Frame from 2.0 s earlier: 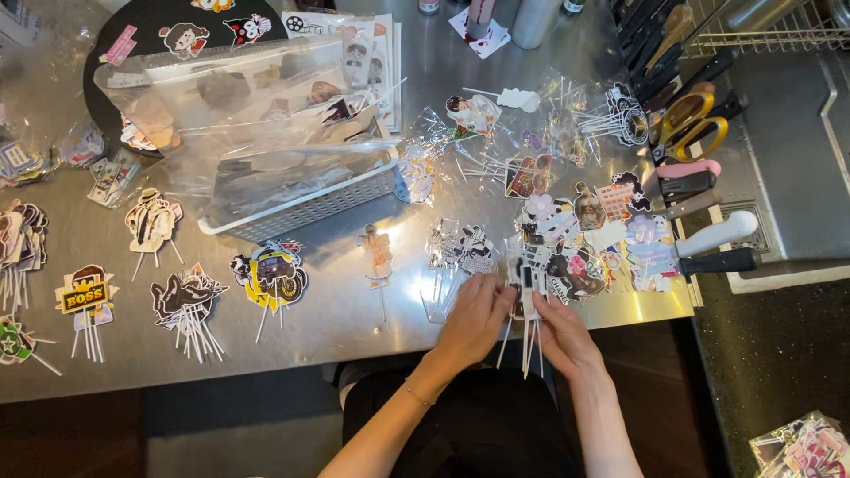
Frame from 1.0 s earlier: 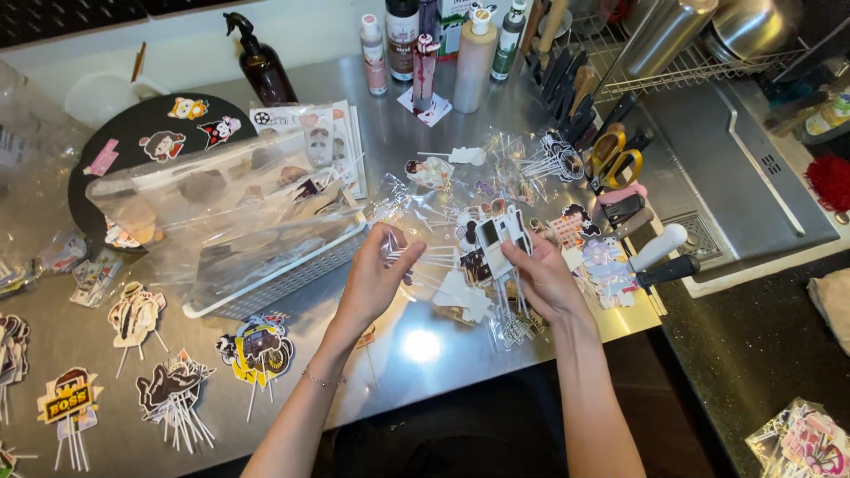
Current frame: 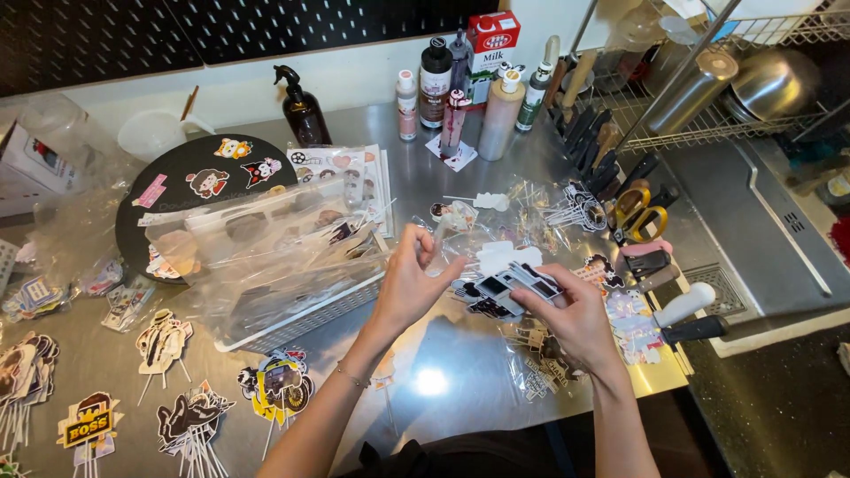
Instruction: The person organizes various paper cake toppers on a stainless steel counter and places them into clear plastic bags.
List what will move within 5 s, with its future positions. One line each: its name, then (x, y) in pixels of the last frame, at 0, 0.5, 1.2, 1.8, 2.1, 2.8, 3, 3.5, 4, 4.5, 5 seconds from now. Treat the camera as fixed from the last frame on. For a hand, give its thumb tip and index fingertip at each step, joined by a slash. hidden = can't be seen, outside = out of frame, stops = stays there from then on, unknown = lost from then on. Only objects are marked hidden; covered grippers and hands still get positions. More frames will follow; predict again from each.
bunch of white car and black cake toppers: (505, 284) (522, 286) (530, 269) (534, 253) (526, 255) (593, 237) (587, 254) (568, 334) (504, 368) (506, 373) (501, 383)
clear plastic bag: (458, 246) (450, 235) (449, 233) (460, 217) (455, 228) (501, 220) (504, 229) (492, 290) (483, 336) (484, 346) (481, 356)
left hand: (462, 265)/(427, 251) (432, 243)/(408, 215) (442, 213)/(471, 239) (449, 228)/(459, 231) (442, 234)/(452, 241) (382, 176)/(439, 198) (448, 234)/(454, 194) (482, 355)/(510, 332) (474, 380)/(467, 360) (473, 374)/(469, 367) (463, 371)/(459, 360)
right hand: (513, 298)/(518, 278) (533, 303)/(537, 282) (540, 280)/(547, 261) (542, 259)/(546, 244) (549, 263)/(550, 252) (610, 247)/(614, 221) (594, 264)/(599, 240) (579, 340)/(566, 319) (524, 370)/(522, 357) (524, 370)/(525, 358) (530, 376)/(529, 369)

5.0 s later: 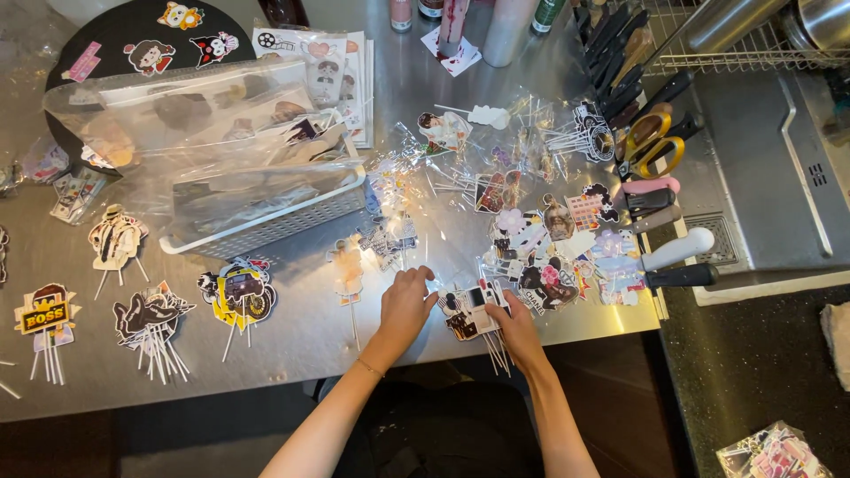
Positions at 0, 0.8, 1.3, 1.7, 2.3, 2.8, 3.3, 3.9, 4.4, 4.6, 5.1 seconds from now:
bunch of white car and black cake toppers: (471, 309) (467, 295) (455, 292) (448, 270) (438, 251) (424, 251) (442, 274) (409, 233) (433, 217) (432, 246) (446, 247)
clear plastic bag: (454, 281) (459, 278) (451, 277) (446, 267) (435, 252) (424, 256) (446, 277) (412, 234) (432, 221) (430, 261) (445, 269)
left hand: (433, 294)/(430, 283) (438, 281)/(440, 279) (459, 290)/(457, 292) (464, 301)/(461, 302) (417, 222)/(408, 228) (428, 249)/(434, 262) (424, 254)/(457, 259) (439, 247)/(421, 197) (414, 237)/(411, 225) (410, 292)/(412, 288) (425, 311)/(422, 314)
right hand: (502, 305)/(502, 298) (474, 294)/(474, 284) (462, 294)/(458, 280) (462, 287)/(459, 278) (461, 268)/(462, 247) (454, 270)/(464, 252) (462, 322)/(464, 287) (433, 225)/(438, 220) (453, 249)/(468, 205) (447, 309)/(441, 284) (468, 314)/(470, 321)

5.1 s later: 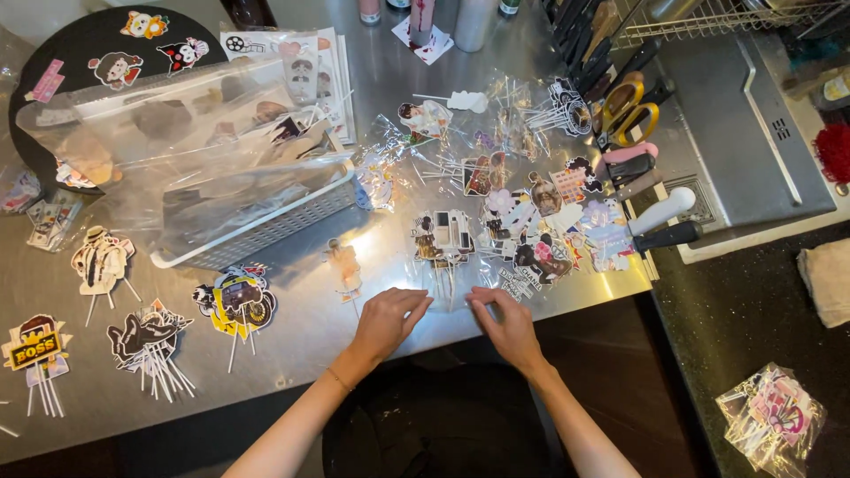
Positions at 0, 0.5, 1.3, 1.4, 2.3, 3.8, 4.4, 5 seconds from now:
bunch of white car and black cake toppers: (444, 238) (443, 228) (441, 226) (439, 225) (443, 222) (488, 214) (417, 169) (433, 233)
clear plastic bag: (445, 259) (444, 250) (442, 247) (440, 246) (442, 244) (487, 236) (412, 194) (437, 254)
bag of dark toppers with pink flowers: (542, 259) (542, 259) (542, 259) (542, 259) (542, 259) hidden (517, 235) (446, 281)
left hand: (430, 303)/(426, 306) (442, 309)/(429, 307) (429, 302)/(419, 297) (428, 295)/(418, 289) (426, 286)/(404, 275) (474, 291)/(474, 276) (375, 257)/(370, 247) (411, 283)/(398, 258)
right hand: (472, 301)/(475, 307) (460, 313)/(462, 313) (460, 292)/(464, 289) (458, 289)/(463, 286) (470, 296)/(474, 290) (506, 247)/(517, 230) (547, 247)/(545, 246) (448, 250)/(472, 236)

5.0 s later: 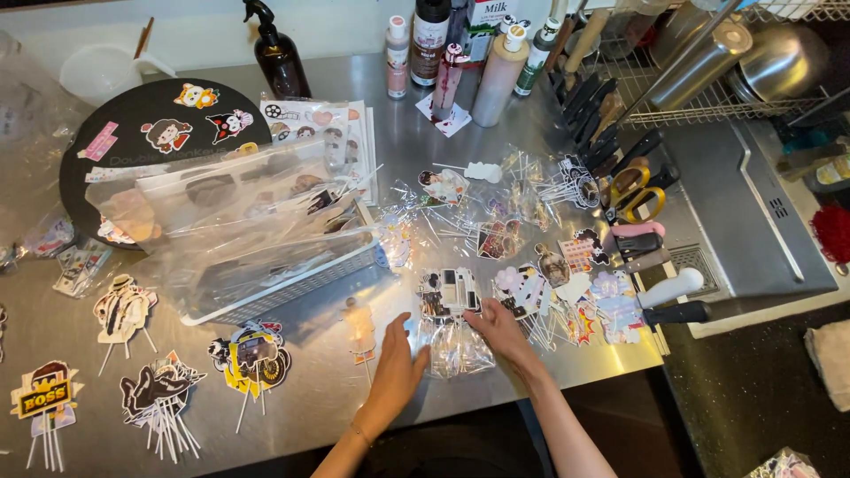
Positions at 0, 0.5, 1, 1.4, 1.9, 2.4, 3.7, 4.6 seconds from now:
bag with pale blue toppers: (401, 239) (405, 234) (406, 192) (496, 141) (547, 175) (532, 172) (472, 176) (472, 176)
bag of colorful cartoon toppers: hidden hidden hidden hidden hidden hidden (272, 244) (290, 361)
left hand: (426, 346)/(414, 319) (484, 366)/(529, 384) unknown
right hand: (464, 314)/(485, 299) (428, 228)/(434, 213) (440, 161)/(446, 152) (553, 146)/(556, 147) (606, 183)/(609, 183) (577, 187)/(596, 190) (344, 190)/(344, 181) (380, 305)/(354, 291)

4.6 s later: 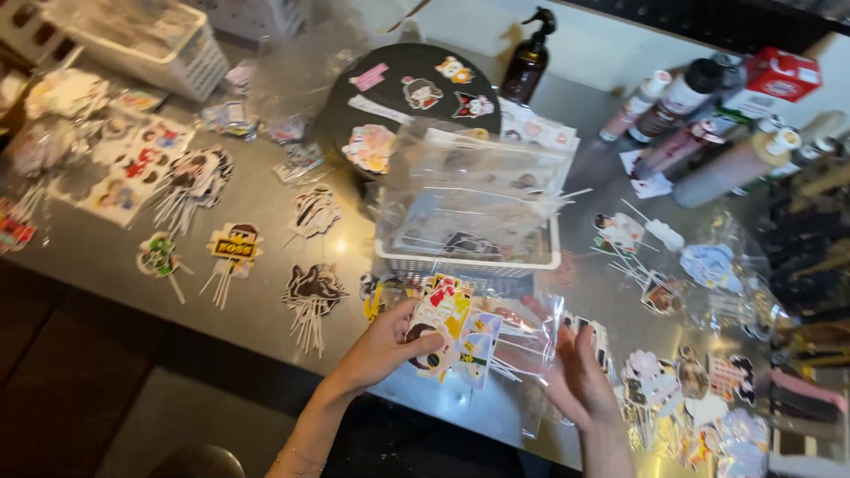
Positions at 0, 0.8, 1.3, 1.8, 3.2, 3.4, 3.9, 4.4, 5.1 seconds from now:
bag of colorful cartoon toppers: (458, 332) (190, 306) (134, 267) (88, 229) (81, 296) (75, 295) (48, 309) (67, 329) (62, 333)
left hand: (443, 343)/(446, 315) (155, 297)/(164, 296) (106, 253)/(116, 248) (70, 244)/(77, 246) (76, 319)/(67, 325) (76, 322)/(67, 325) (43, 331)/(43, 335) (76, 346)/(69, 349) (33, 354)/(24, 344)
right hand: (574, 332)/(530, 302) (232, 287)/(221, 257) (191, 256)/(197, 244) (159, 261)/(160, 241) (114, 277)/(119, 225) (115, 273)/(129, 254) (99, 320)/(92, 275) (145, 269)/(146, 266) (127, 241)/(120, 235)

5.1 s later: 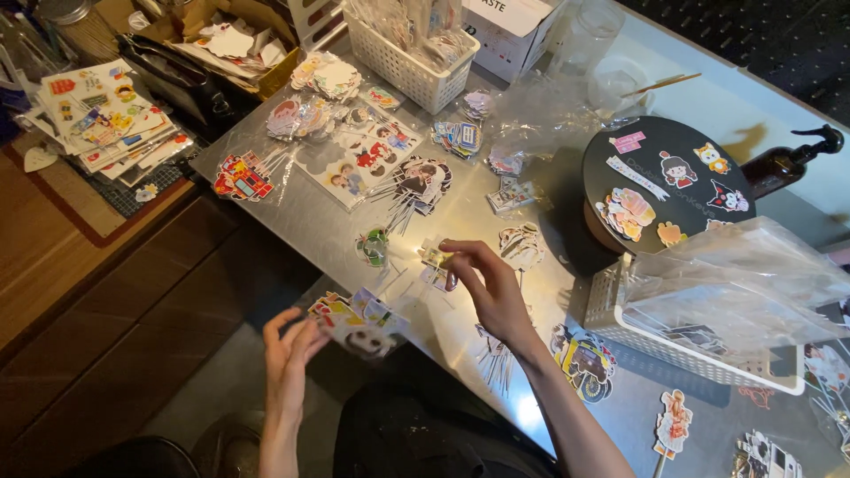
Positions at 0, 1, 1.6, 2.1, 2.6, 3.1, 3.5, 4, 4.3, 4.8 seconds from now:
bag of colorful cartoon toppers: (359, 321) (313, 347) (347, 326) (439, 277) (438, 271) (465, 270) (448, 231) (472, 251) (459, 249) (436, 240)
bunch of yellow BOSS toppers: (438, 262) (443, 267) (466, 273) (505, 347) (513, 335) (526, 236) (510, 200) (522, 216) (517, 216) (511, 194)
left hand: (317, 328)/(298, 312) (265, 328)/(291, 334) (325, 312)/(324, 309) (463, 320)/(467, 315) (463, 297)/(462, 293) (465, 239)/(469, 245) (441, 205)/(457, 209) (466, 235)/(483, 240) (460, 215)/(484, 218) (476, 169)/(479, 196)
right hand: (456, 261)/(442, 250) (425, 280)/(469, 254) (449, 277)/(467, 269) (502, 349)/(511, 332) (498, 344)/(513, 321) (481, 248)/(491, 252) (468, 214)/(479, 223) (488, 233)/(497, 243) (483, 227)/(482, 230) (495, 204)/(494, 198)

